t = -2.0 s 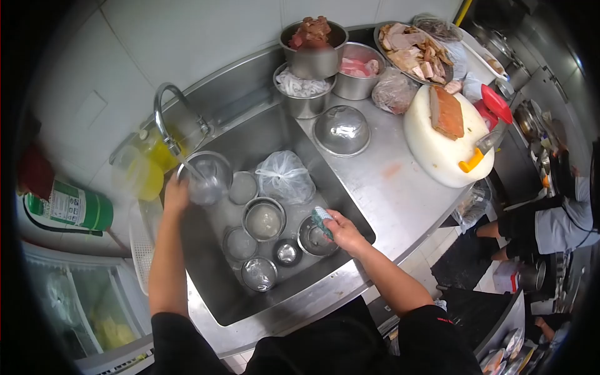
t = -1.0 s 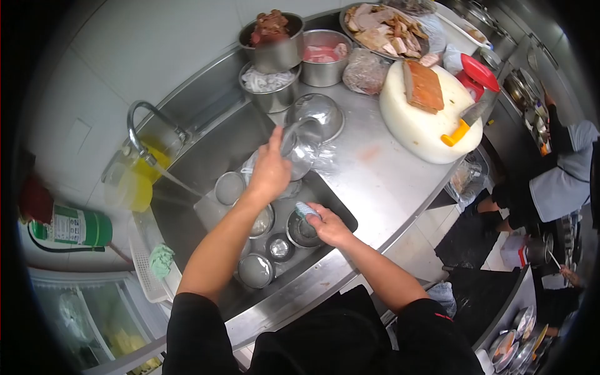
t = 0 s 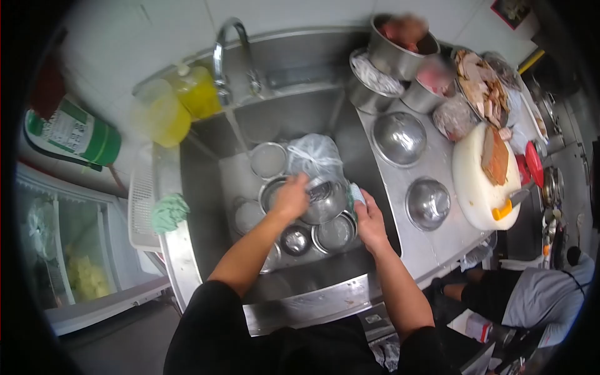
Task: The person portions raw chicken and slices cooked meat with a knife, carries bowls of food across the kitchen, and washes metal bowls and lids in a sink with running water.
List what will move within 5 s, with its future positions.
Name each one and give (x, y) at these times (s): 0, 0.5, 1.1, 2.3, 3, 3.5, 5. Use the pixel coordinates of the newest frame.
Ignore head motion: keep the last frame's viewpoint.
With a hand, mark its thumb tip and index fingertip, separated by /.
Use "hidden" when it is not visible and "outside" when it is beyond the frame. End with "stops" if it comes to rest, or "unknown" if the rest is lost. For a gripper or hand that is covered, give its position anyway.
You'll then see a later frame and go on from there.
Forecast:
blue-green scouring sponge: (355, 195) (311, 178) (257, 157) hidden (268, 160) (269, 194) (346, 222)
steel mixing bowl: (322, 200) (251, 170) (262, 186) (258, 188) (239, 173) (255, 157) (269, 140)
left hand: (306, 196)/(307, 182) (238, 168)/(238, 165) (242, 181)/(248, 161) (252, 183)/(264, 186) (248, 167)/(259, 162) (258, 156)/(271, 155) (247, 122)/(263, 105)
right hand: (354, 202)/(355, 190) (261, 186)/(262, 172) (262, 165)/(258, 152) (264, 158)/(258, 167) (270, 156)/(260, 153) (263, 194)/(266, 179) (338, 225)/(343, 211)

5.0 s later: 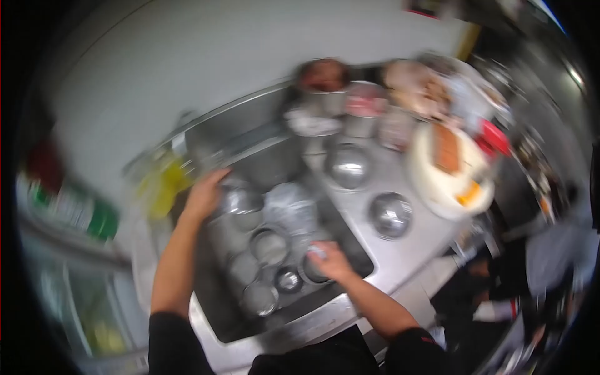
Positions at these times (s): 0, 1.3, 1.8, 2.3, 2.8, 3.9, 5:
blue-green scouring sponge: (317, 251) (320, 248) (293, 233) (264, 217) (235, 201) (310, 240) (316, 248)
steel mixing bowl: (236, 199) (352, 167) stops
small steel bowl: (269, 247) (267, 246) (254, 231) (233, 226) (235, 232) (220, 191) (390, 213)
left hand: (214, 188)/(223, 172) (258, 251)/(248, 252) (244, 230)/(248, 221) (221, 227)/(221, 227) (233, 238)/(237, 235) (203, 197)/(218, 179) (378, 231)/(401, 225)
right hand: (309, 255)/(312, 243) (314, 249)/(318, 239) (284, 235)/(291, 225) (241, 238)/(237, 228) (236, 203)/(230, 204) (300, 241)/(305, 237) (312, 258)/(314, 242)

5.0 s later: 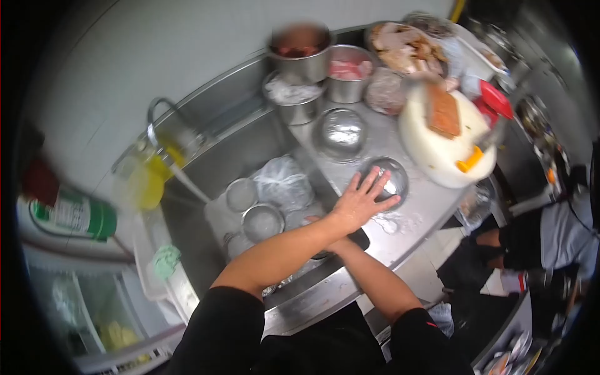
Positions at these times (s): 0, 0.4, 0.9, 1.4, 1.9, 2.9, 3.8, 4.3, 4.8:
blue-green scouring sponge: (307, 224) (309, 227) (227, 173) hidden hidden (303, 210) (310, 216) stops
steel mixing bowl: (262, 223) (263, 225) (223, 200) (231, 197) (233, 203) (205, 207) (245, 157) (343, 131) (343, 131)
left hand: (370, 203)/(394, 196) (254, 232)/(244, 230) (215, 208)/(208, 196) (208, 209)/(212, 205) (231, 216)/(235, 214) (186, 214)/(184, 200) (232, 148)/(262, 125) (268, 193)/(268, 181) (252, 219)/(253, 216)
right hand: (304, 235)/(305, 217) (303, 233)/(309, 220) (231, 190)/(229, 169) (215, 211)/(219, 206) (234, 181)/(222, 188) (300, 203)/(300, 202) (306, 223)/(311, 213) stops

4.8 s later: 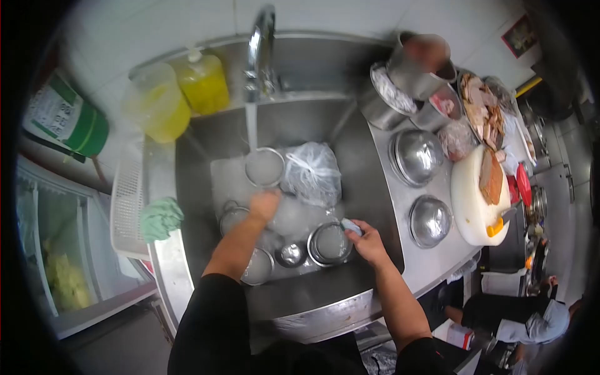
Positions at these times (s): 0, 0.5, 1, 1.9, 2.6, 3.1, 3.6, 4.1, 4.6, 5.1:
blue-green scouring sponge: (352, 227) (278, 168) (255, 197) (345, 189) (358, 227) (361, 229) (348, 207) (314, 181) (278, 154) (289, 150)
small steel bowl: (289, 215) (270, 192) (270, 184) (238, 166) (393, 151) (433, 211) stops
steel mixing bowl: hidden (281, 216) (281, 216) (281, 216) (281, 216) (284, 210) (277, 169) (257, 186) (269, 198) (263, 153)
left hand: (273, 199)/(274, 195) (252, 199)/(249, 183) (247, 187)/(249, 175) (213, 165)/(212, 156) (399, 165)/(432, 151) (291, 202)/(284, 189) (267, 179)/(272, 166) (239, 189)/(234, 180) (254, 209)/(255, 200) (245, 144)/(262, 132)
right hand: (345, 231)/(349, 222) (274, 189)/(279, 165) (261, 195)/(260, 191) (348, 183)/(343, 178) (355, 231)/(356, 219) (357, 233)/(359, 221) (340, 211)/(346, 196) (259, 200)/(258, 190) (288, 154)/(272, 152) (286, 158)/(297, 147)

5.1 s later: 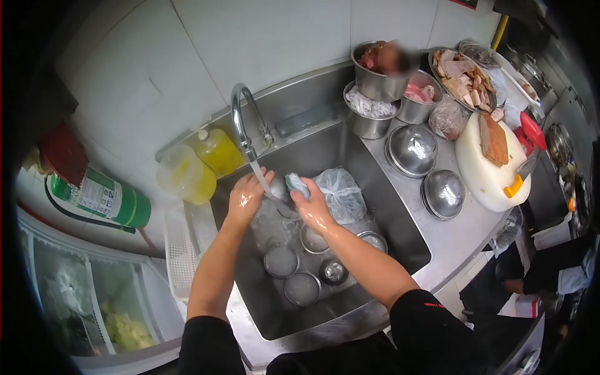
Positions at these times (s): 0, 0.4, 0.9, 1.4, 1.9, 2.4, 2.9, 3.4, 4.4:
blue-green scouring sponge: (297, 185) (376, 212) (380, 222) (381, 222) (381, 220) (325, 176) (306, 184) (289, 192) (364, 207)
steel mixing bowl: (279, 192) (277, 210) (285, 195) (419, 145) stops
steel mixing bowl: (372, 245) (372, 245) (372, 245) (372, 245) (371, 255) (301, 200) (302, 211) (297, 212) (263, 200)
left hand: (261, 190)/(271, 177) (254, 218)/(252, 207) (276, 176)/(279, 171) (404, 160)/(425, 150) (349, 256)/(349, 259) (292, 210)/(286, 199) (281, 221)/(279, 217) (278, 220)/(277, 203) (242, 201)/(240, 185)
right hand: (296, 192)/(304, 180) (370, 217)/(371, 210) (377, 229)/(380, 216) (380, 230)/(382, 216) (378, 227)/(382, 215) (327, 194)/(327, 173) (282, 215)/(282, 207) (294, 199)/(288, 187) (363, 192)/(356, 194)

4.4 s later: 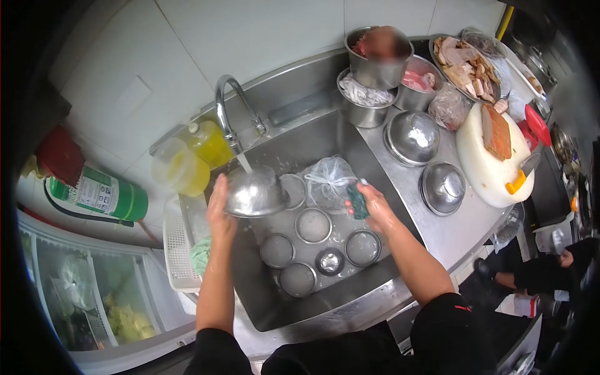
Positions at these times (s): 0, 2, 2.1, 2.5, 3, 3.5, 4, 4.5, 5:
blue-green scouring sponge: (357, 200) hidden (384, 222) (386, 221) (390, 225) (322, 196) hidden hidden hidden
steel mixing bowl: (253, 192) (438, 187) stops
small steel bowl: (313, 226) hidden hidden hidden (288, 193) (281, 197) (293, 212) (299, 211) (293, 202)

